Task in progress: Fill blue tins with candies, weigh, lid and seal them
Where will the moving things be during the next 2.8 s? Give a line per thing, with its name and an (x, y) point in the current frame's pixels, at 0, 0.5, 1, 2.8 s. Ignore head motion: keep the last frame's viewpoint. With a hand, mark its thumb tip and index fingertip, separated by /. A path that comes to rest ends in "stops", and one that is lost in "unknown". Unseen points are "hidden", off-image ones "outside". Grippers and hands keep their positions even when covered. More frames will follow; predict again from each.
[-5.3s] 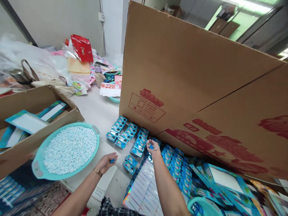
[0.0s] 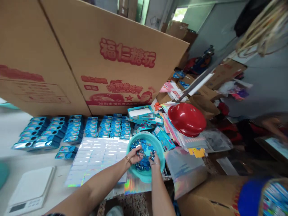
handful of round blue lids: (139, 153) (81, 163) (1, 173) hidden
handful of round blue lids: (152, 156) (141, 151) (127, 145) (66, 127)
left hand: (144, 146)/(142, 150) (86, 155)/(90, 152) (4, 165)/(4, 165) (27, 139)/(27, 138)

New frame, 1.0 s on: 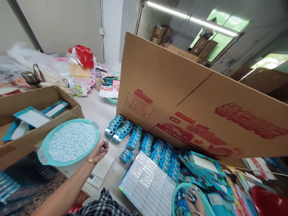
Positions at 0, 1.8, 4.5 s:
handful of round blue lids: (104, 146) hidden (127, 137)
handful of round blue lids: (191, 195) (135, 132) (141, 144)
left hand: (106, 142)/(107, 143) (113, 127)/(112, 125) (130, 138)/(129, 141)
right hand: (194, 186)/(187, 188) (133, 128)/(132, 128) (140, 137)/(140, 138)

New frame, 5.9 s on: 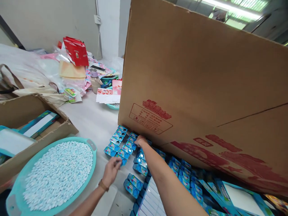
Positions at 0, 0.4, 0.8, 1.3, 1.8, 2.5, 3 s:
handful of round blue lids: hidden (144, 144) (130, 145) hidden hidden hidden hidden
left hand: (120, 161)/(122, 161) (117, 142)/(116, 139) (118, 144)/(115, 139) (118, 143)/(115, 140) (118, 144)/(114, 140) (121, 138)/(118, 130) (122, 134)/(119, 129)
right hand: (136, 145)/(137, 143) (141, 138)/(140, 141) (128, 141)/(128, 141) (121, 140)/(123, 139) unknown

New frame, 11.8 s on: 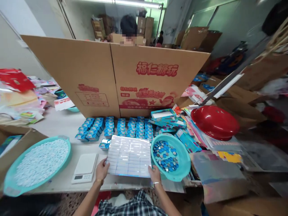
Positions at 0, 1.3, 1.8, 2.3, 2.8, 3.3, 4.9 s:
sheet of sealing stickers: (129, 156) (135, 174) (131, 169) (123, 172) (119, 169) (116, 173) outside
left hand: (110, 162)/(109, 160) (107, 164)/(104, 152) (115, 153)/(120, 150) (108, 163)/(116, 150) (110, 156)/(116, 157) (110, 153)/(117, 148) outside

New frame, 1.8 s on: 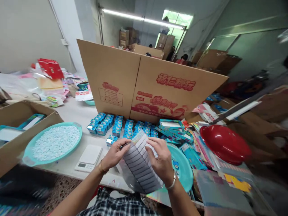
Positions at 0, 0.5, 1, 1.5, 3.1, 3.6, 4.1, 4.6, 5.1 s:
sheet of sealing stickers: (140, 163) (134, 164) (132, 160) (129, 162) outside hidden hidden hidden hidden
small shiny sealing sticker: hidden hidden hidden hidden hidden hidden (123, 150) (141, 166) (115, 195)
left hand: (130, 145)/(133, 144) (126, 150)/(132, 142) (129, 145)/(132, 147) (129, 143)/(133, 140) outside unknown
right hand: (149, 148)/(146, 141) (140, 140)/(139, 136) (132, 140)/(129, 140) (132, 143)/(127, 137) unknown

